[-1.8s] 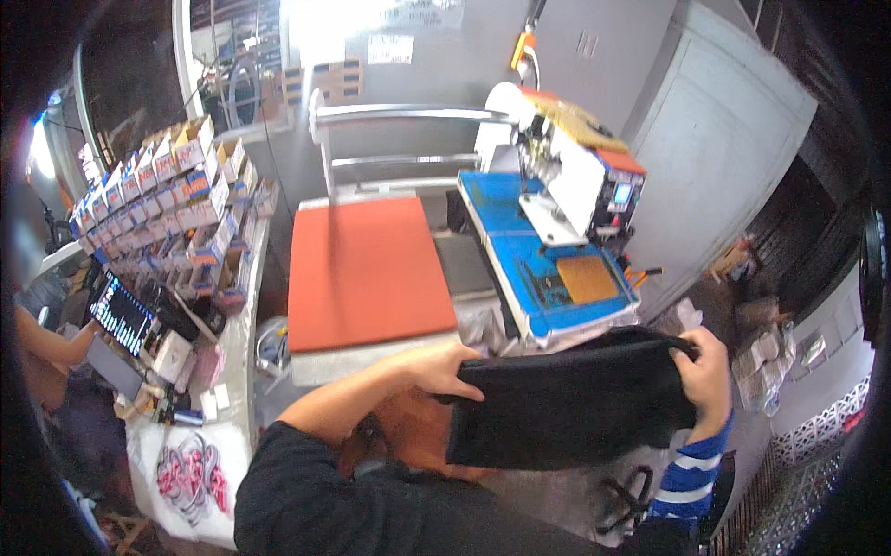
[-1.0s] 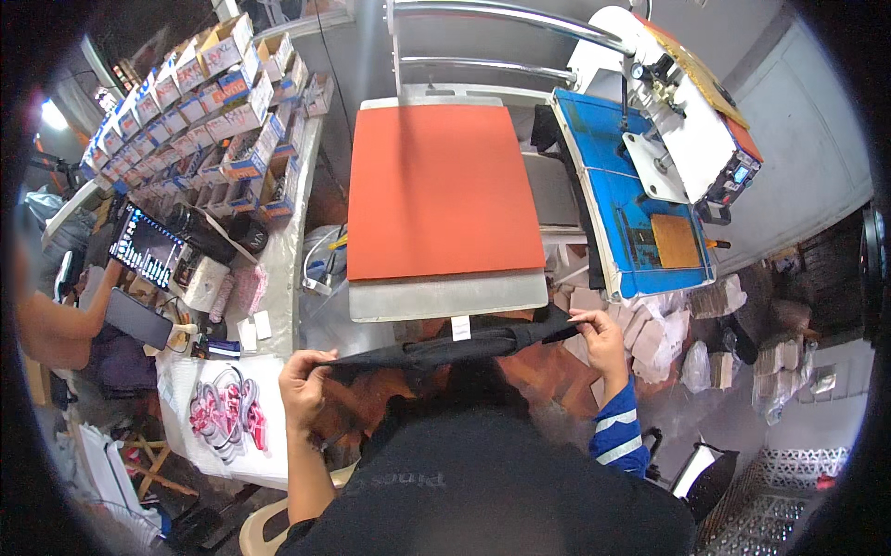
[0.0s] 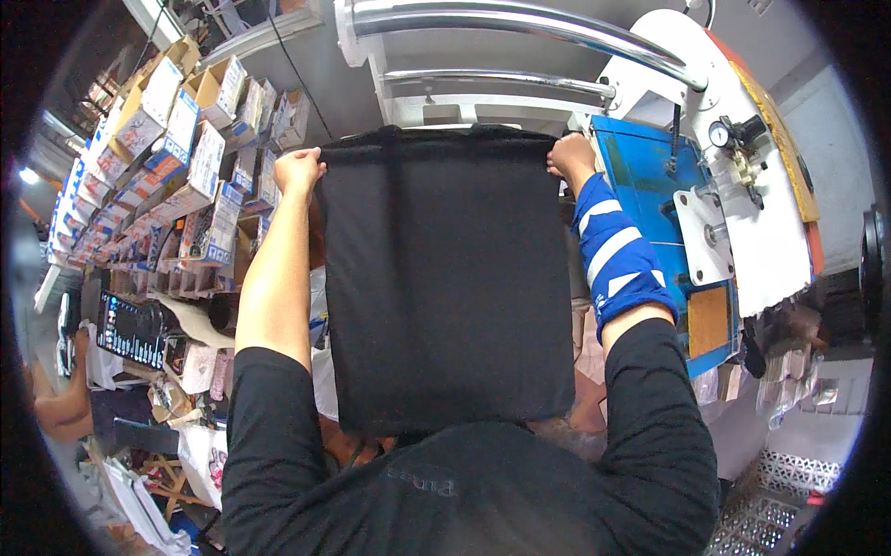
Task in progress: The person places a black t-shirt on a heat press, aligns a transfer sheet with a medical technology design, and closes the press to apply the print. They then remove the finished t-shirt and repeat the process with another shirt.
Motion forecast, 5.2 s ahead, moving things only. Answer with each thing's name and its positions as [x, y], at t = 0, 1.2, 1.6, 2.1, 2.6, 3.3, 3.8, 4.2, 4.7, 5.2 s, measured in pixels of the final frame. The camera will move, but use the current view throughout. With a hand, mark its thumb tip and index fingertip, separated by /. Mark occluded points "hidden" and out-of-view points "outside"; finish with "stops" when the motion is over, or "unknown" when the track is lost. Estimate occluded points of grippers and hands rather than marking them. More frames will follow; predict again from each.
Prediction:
black t-shirt: [445, 278] [439, 278] [442, 281] [438, 283] [446, 286] [439, 268] [435, 264] [432, 266] [434, 265] [433, 256]
left hand: [318, 148]/[318, 152] [316, 239]/[326, 248] [339, 375]/[339, 380] [340, 379]/[347, 372] [328, 380]/[334, 374] [317, 206]/[321, 210] [313, 163]/[312, 177] [306, 162]/[306, 170] [306, 167]/[303, 177] [402, 155]/[400, 150]
right hand: [555, 147]/[551, 148] [542, 204]/[536, 214] [564, 336]/[553, 334] [578, 350]/[568, 347] [569, 352]/[560, 351] [565, 186]/[561, 195] [533, 150]/[536, 161] [529, 150]/[533, 161] [527, 144]/[535, 151] [423, 158]/[433, 149]

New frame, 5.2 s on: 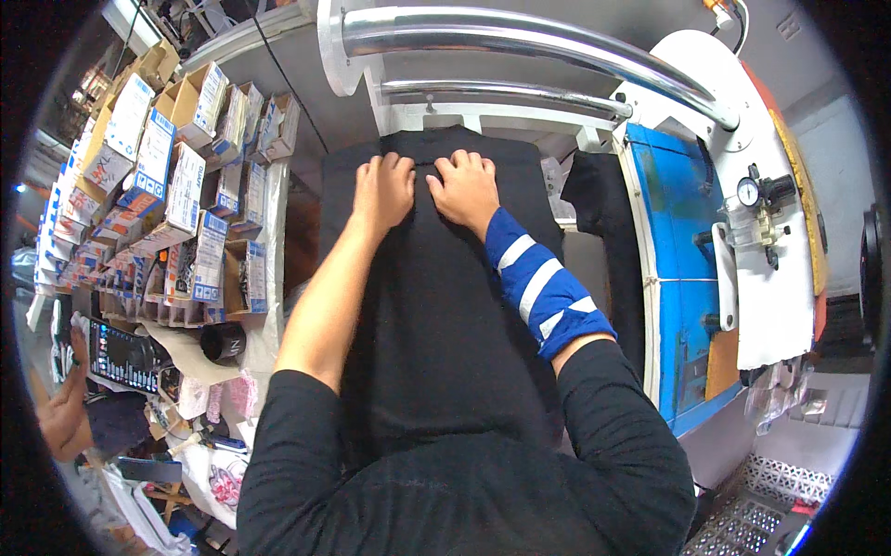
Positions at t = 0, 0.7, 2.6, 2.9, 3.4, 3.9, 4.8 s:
medical technology transfer sheet: [223, 478] [223, 478] [249, 503] [235, 494] [262, 487] [473, 319] [443, 315]
left hand: [411, 173]/[409, 165] [310, 216]/[306, 218] [275, 466]/[268, 458] [236, 525]/[241, 532] [385, 458]/[382, 452] [388, 305]/[366, 269] [397, 361]/[394, 345]
right hand: [434, 176]/[445, 165] [555, 208]/[566, 196] [529, 418]/[527, 415] [528, 443]/[524, 438] [453, 419]/[438, 385] [534, 344]/[536, 334] [502, 377]/[516, 344]

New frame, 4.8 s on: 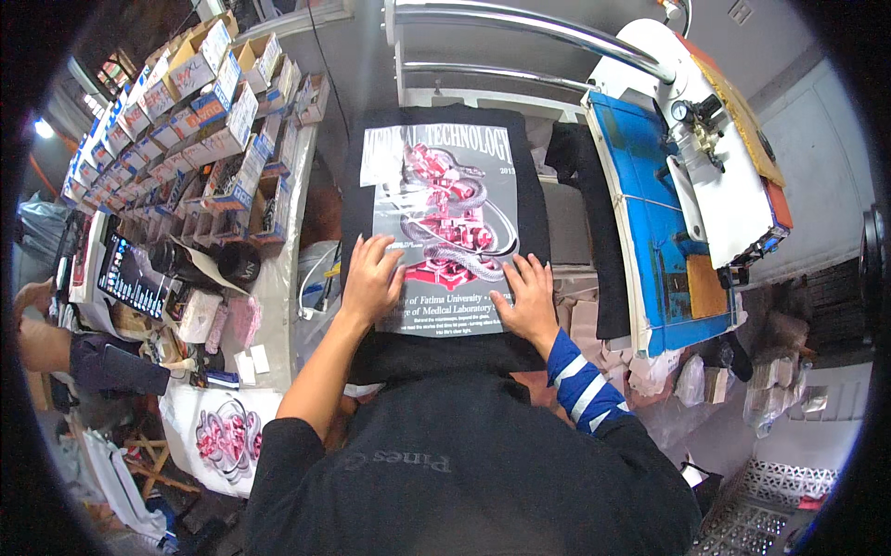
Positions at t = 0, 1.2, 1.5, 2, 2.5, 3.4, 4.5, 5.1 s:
left hand: [401, 269]/[400, 253] [366, 131]/[364, 130] [356, 133]/[357, 123] [368, 132]/[367, 125] [399, 281]/[396, 253] [400, 280]/[395, 248] [405, 235]/[402, 223] [442, 152]/[441, 138]
right hand: [495, 295]/[507, 264] [490, 128]/[500, 127] [515, 175]/[520, 161] [519, 278]/[526, 263] [494, 295]/[505, 263] stops

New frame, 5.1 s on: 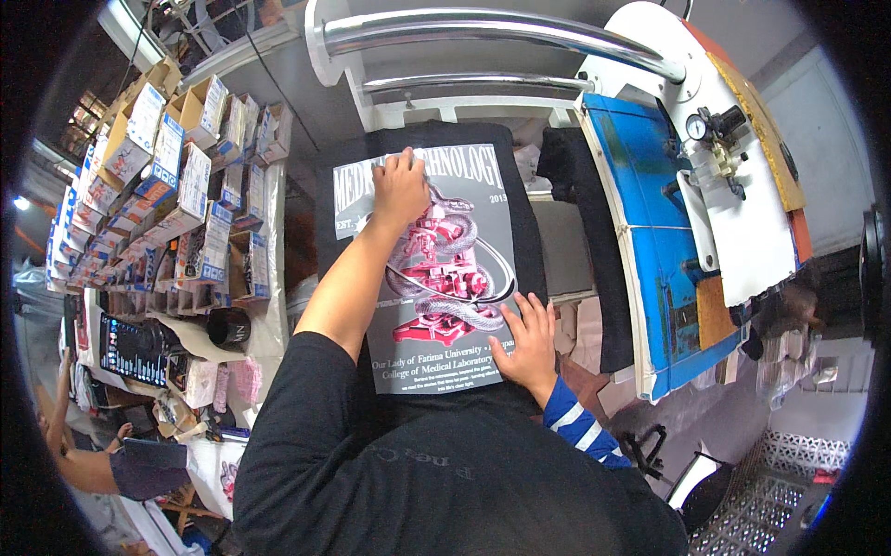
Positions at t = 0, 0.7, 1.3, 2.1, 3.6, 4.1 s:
black t-shirt: [425, 271] [425, 271] [425, 271] [425, 271] [425, 271] [442, 291]
left hand: [420, 181]/[418, 165] [420, 174]/[418, 161] [419, 174]/[415, 160] [422, 173]/[418, 160] [378, 159]/[379, 145] [318, 347]/[318, 343]

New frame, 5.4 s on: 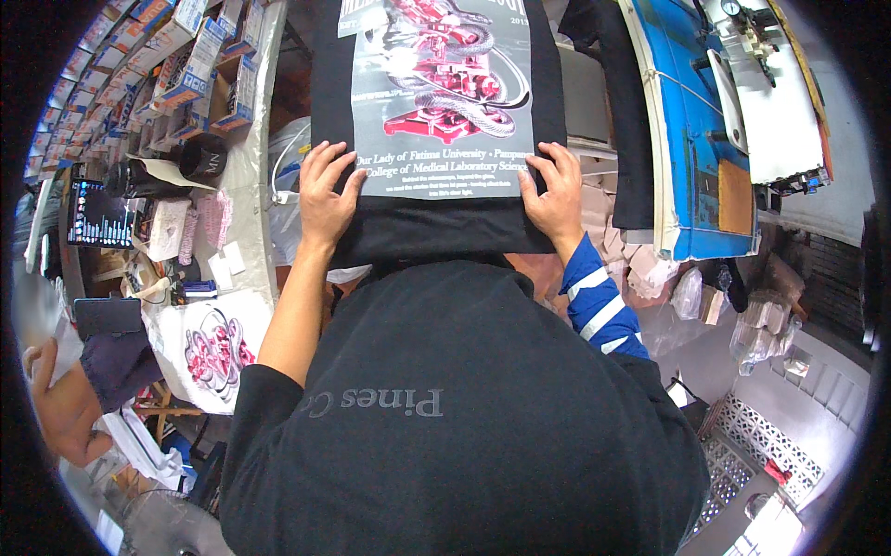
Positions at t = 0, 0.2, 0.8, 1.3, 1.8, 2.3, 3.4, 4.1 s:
left hand: [363, 174]/[352, 156] [359, 169]/[353, 155] [298, 164]/[300, 157] [299, 171]/[304, 169] [370, 174]/[368, 163] [368, 173]/[366, 162] [298, 158]/[302, 156] [293, 171]/[291, 169]
right hand: [525, 174]/[531, 158] [528, 172]/[533, 158] [576, 158]/[568, 158] [580, 158]/[573, 161] [528, 172]/[532, 158] [525, 175]/[530, 159] [577, 157]/[569, 151] [580, 164]/[581, 155]

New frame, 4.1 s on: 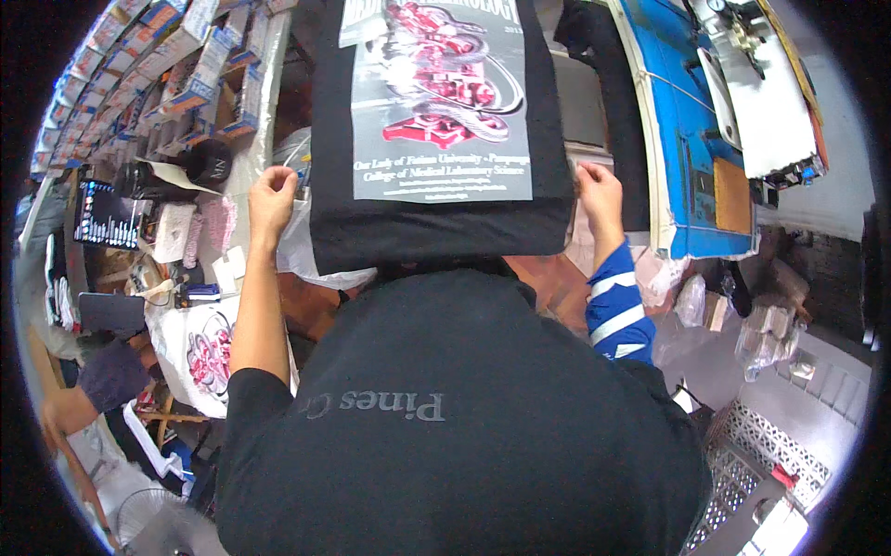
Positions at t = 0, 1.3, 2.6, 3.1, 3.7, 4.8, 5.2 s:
left hand: [297, 176]/[295, 174] [371, 176]/[373, 158] [313, 32]/[319, 36] [316, 28]/[315, 25] [353, 47]/[344, 47] [318, 25]/[332, 35] [302, 53]/[304, 59]
right hand: [577, 169]/[579, 161] [515, 184]/[522, 174] [535, 19]/[527, 21] [551, 23]/[553, 21] [500, 109]/[513, 101] [538, 31]/[535, 37] [548, 48]/[544, 52]

